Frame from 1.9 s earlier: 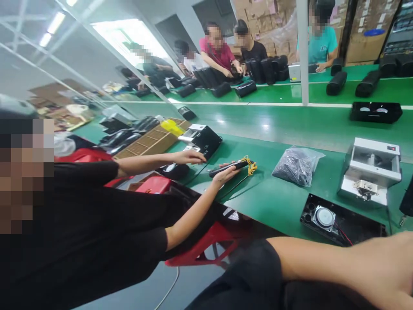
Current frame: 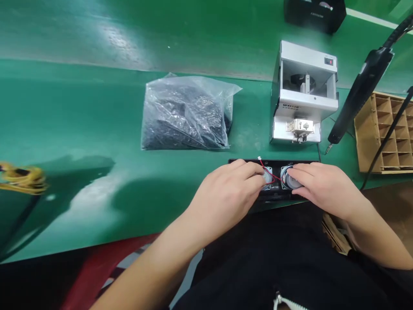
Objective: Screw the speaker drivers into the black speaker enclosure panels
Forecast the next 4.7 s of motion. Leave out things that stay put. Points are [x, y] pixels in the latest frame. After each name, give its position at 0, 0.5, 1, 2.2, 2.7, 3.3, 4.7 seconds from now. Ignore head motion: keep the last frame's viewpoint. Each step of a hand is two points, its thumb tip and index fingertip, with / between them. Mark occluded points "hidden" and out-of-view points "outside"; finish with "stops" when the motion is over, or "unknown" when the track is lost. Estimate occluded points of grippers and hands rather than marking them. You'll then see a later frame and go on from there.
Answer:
left hand: [261, 180]/[264, 184] [254, 182]/[269, 174] [259, 182]/[268, 174] [260, 180]/[269, 174] [257, 184]/[268, 174] [259, 183]/[266, 173] [259, 180]/[265, 176]

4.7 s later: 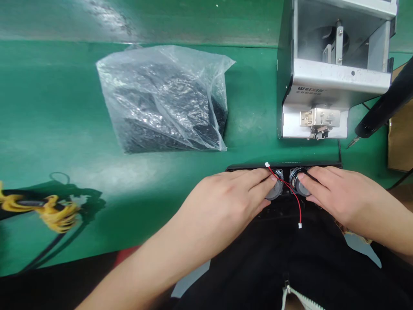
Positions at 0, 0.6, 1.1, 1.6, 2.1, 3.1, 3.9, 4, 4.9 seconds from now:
round speaker driver with red wire: [300, 182] [302, 182] [309, 181] stops
black electric screwdriver: [389, 101] [389, 101] outside outside hidden hidden hidden hidden outside
round speaker driver with red wire: [273, 184] [273, 183] [264, 173] stops
left hand: [270, 192]/[275, 181] [268, 194]/[276, 180] [306, 196]/[311, 183] [299, 186]/[305, 174] [293, 185]/[304, 176] [294, 185]/[305, 177] [292, 187]/[304, 175] [294, 185]/[305, 175] [301, 185]/[305, 177]
right hand: [313, 194]/[300, 177] [318, 197]/[308, 177] outside outside unknown

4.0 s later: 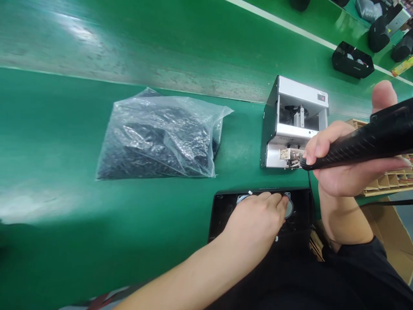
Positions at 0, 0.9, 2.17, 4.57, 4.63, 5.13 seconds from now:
black electric screwdriver: [367, 142] [359, 191] [361, 203] outside outside [412, 234]
left hand: [273, 212]/[283, 202] [279, 211]/[283, 203] [277, 212]/[281, 207] [307, 223]/[300, 229] [307, 222]/[300, 228] [305, 223]/[302, 233]
right hand: outside/[385, 88] [399, 216]/[374, 162] [356, 244]/[321, 177] outside outside outside

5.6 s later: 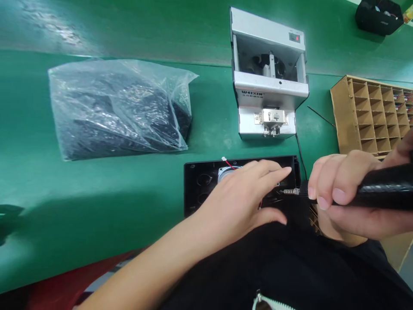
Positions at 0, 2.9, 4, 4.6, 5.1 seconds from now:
black electric screwdriver: [374, 189] [322, 64] [233, 146] [227, 154] [249, 157]
left hand: [280, 200]/[285, 179] [262, 193]/[260, 185] [213, 175]/[221, 181] [216, 173]/[223, 180] [219, 172]/[227, 175]

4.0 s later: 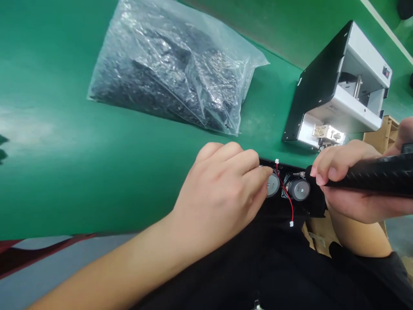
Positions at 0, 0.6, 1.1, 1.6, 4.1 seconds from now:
black electric screwdriver: [378, 175] [366, 179] [395, 192] hidden hidden
left hand: [266, 173]/[262, 180] [268, 172]/[263, 179] [268, 171]/[267, 174] [257, 181]/[265, 168] [270, 213]/[266, 193]

